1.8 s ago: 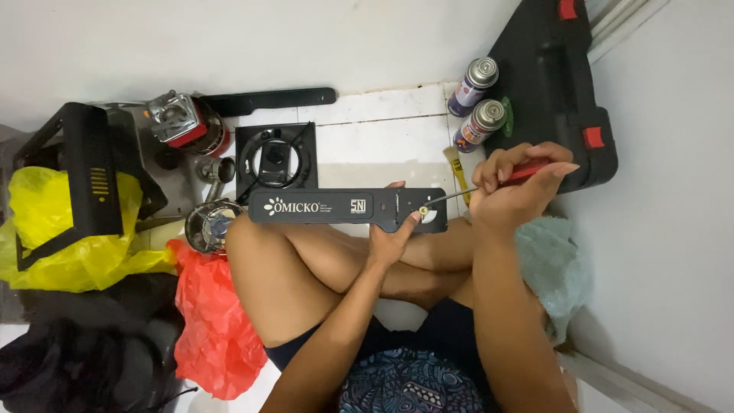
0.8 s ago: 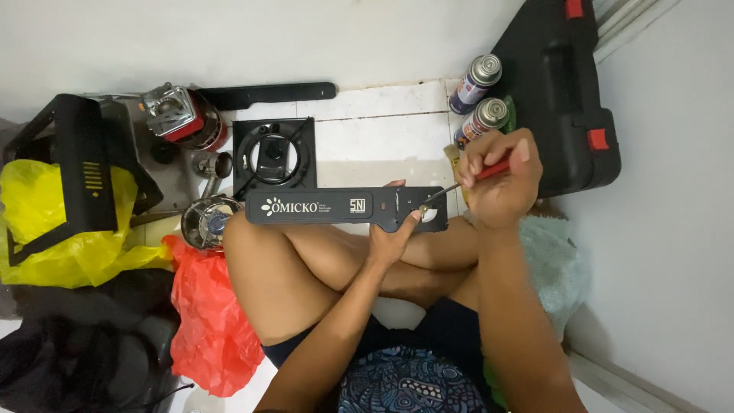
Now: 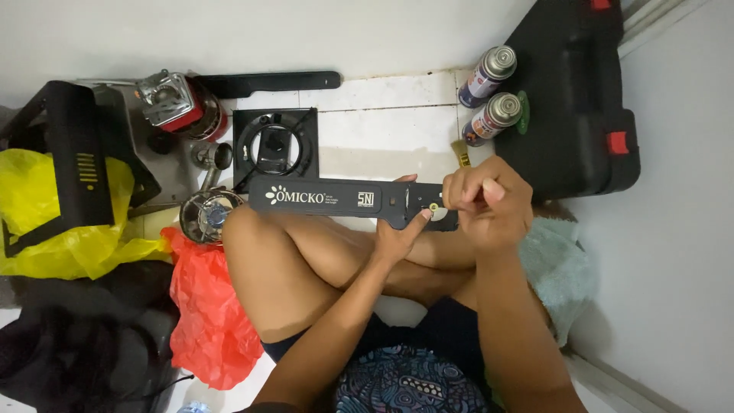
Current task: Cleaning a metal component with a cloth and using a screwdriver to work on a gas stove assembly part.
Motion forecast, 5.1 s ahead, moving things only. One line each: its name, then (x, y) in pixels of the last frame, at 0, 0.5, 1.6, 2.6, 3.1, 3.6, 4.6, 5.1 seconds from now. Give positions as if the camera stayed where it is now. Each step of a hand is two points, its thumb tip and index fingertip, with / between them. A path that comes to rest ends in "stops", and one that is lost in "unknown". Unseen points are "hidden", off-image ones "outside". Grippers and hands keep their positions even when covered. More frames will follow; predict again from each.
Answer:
red-handled screwdriver: (473, 200) (473, 191) (465, 188) (459, 196) (456, 198) (459, 181) (447, 189) (457, 190)
right hand: (488, 181)/(469, 199) (499, 175)/(500, 176) (489, 179)/(480, 172) (474, 183)/(469, 182) (468, 185)/(445, 187) (471, 166)/(455, 163) (446, 186)/(438, 181) (479, 180)/(471, 168)

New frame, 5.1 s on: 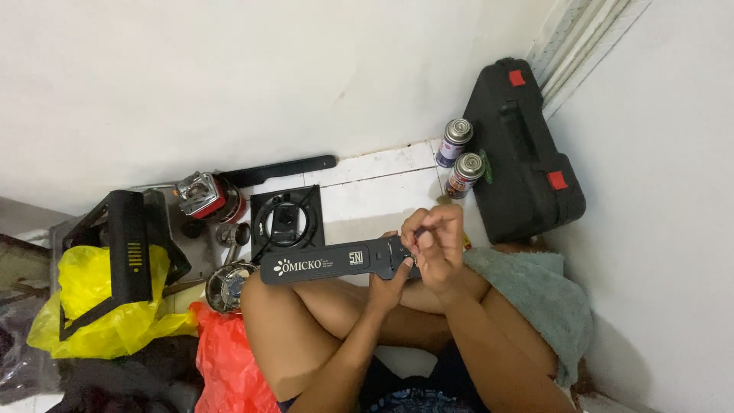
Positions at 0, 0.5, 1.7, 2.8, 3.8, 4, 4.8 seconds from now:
red-handled screwdriver: (415, 241) (412, 245) (421, 259) (425, 251) (422, 250) (425, 245) (426, 237)
right hand: (430, 231)/(426, 223) (423, 234)/(410, 235) (432, 258)/(418, 253) (439, 249)/(434, 247) (431, 251)/(434, 242) (448, 239)/(424, 238) (448, 231)/(438, 214)

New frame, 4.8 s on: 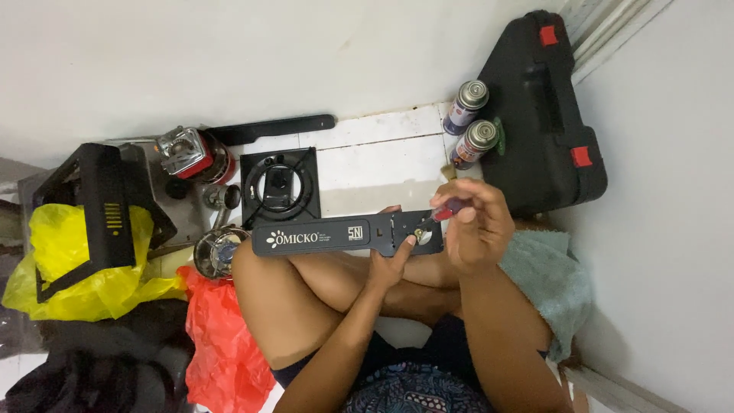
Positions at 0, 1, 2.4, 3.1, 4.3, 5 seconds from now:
red-handled screwdriver: (440, 215) (443, 227) (440, 211) (443, 201) (462, 200) (434, 250)
left hand: (414, 236)/(396, 212) (412, 238)/(393, 212) (413, 240)/(409, 215) (414, 236)/(412, 226) (412, 231)/(414, 225) (402, 222)/(402, 217)
right hand: (466, 209)/(455, 189) (477, 228)/(463, 211) (454, 201)/(463, 191) (458, 195)/(462, 178) (511, 178)/(480, 164) (411, 266)/(409, 219)

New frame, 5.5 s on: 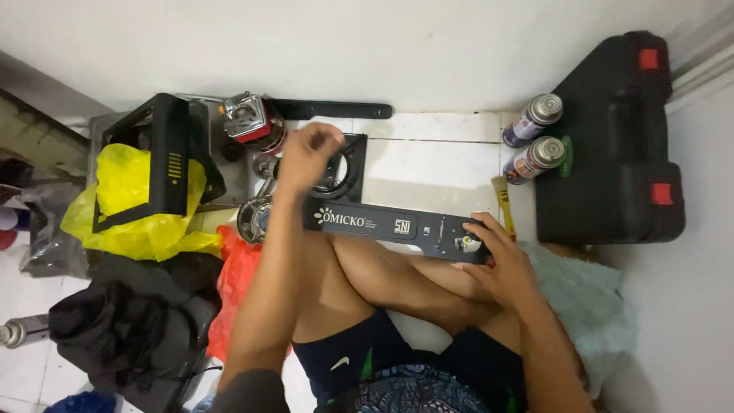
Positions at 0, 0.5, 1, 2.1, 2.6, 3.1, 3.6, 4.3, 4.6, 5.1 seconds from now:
red-handled screwdriver: (491, 263) (493, 263) hidden (540, 265) (532, 267) (489, 250) (458, 262) (516, 269) (512, 287) (503, 282)
black OMICKO stove panel with metal bracket: (396, 227) (397, 225) (397, 224) (394, 217) (408, 193) (450, 210) (429, 211) (406, 183) (406, 193) (411, 193)
left hand: (341, 145)/(342, 142) (340, 176)/(344, 175) (344, 171)/(348, 170) (397, 284)/(400, 279) (451, 275)/(456, 275) (423, 232)/(428, 233) (407, 216)/(402, 209) (393, 166)/(377, 181) (391, 173)/(383, 185) (400, 176)/(392, 189)
right hand: (455, 265)/(460, 223) (462, 266)/(468, 225) (462, 262)/(470, 221) (466, 264)/(467, 209) (457, 252)/(482, 204) (456, 230)/(477, 219) (441, 227)/(447, 227) (521, 219)/(506, 216) (532, 240)/(510, 236) (526, 240)/(504, 234)

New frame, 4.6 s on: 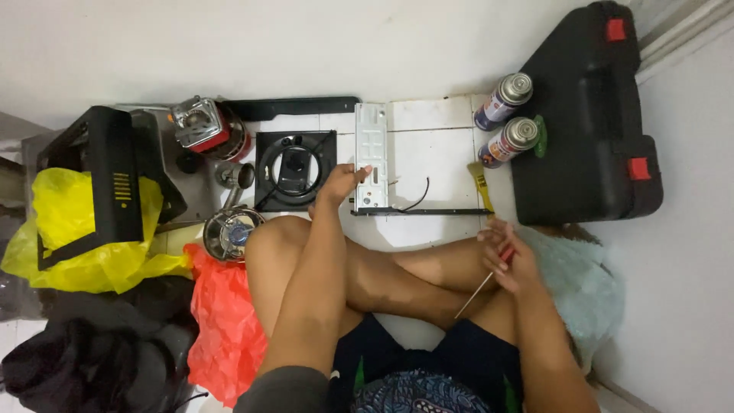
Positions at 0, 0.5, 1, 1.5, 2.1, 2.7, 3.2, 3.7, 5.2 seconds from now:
red-handled screwdriver: (495, 270) (486, 266) (484, 265) (487, 259) (486, 249) (485, 248) (467, 249) (456, 206) (422, 194)
black OMICKO stove panel with metal bracket: (383, 187) (389, 186) (395, 190) (401, 188) stops
left hand: (366, 167)/(359, 180) (376, 170)/(369, 183) (384, 174)/(377, 188) (372, 168)/(363, 172) (378, 185)/(372, 188) (387, 195)/(374, 192) (391, 201)/(372, 189) (397, 208)/(372, 182) (401, 208)/(371, 166)
right hand: (510, 222)/(489, 220) (504, 222)/(483, 219) (503, 221)/(481, 218) (515, 214)/(489, 214) (525, 209)/(489, 212) (487, 232)/(503, 216) (473, 232)/(477, 215) (494, 177)/(471, 170) (446, 166)/(432, 177)

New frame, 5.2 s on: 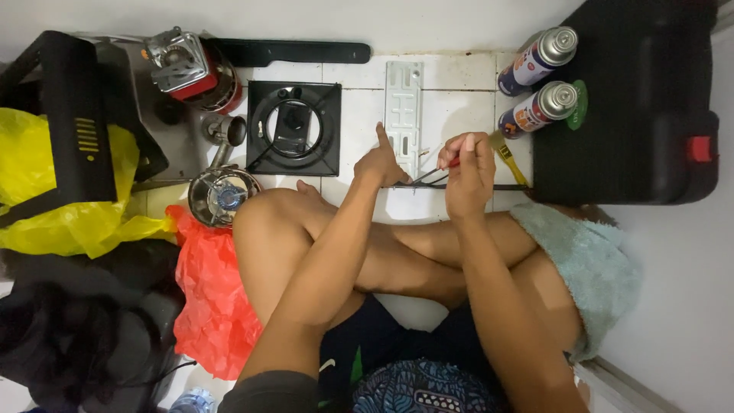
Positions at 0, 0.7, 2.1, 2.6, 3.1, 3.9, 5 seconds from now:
red-handled screwdriver: (442, 169) (436, 171) (429, 174) (423, 172) (430, 168) (433, 165) (418, 169)
right hand: (475, 138)/(455, 149) (464, 139)/(447, 155) (435, 167)/(440, 165) (433, 163)/(424, 165) (451, 146)/(433, 153) (455, 147)/(440, 145) (425, 155)/(413, 156)

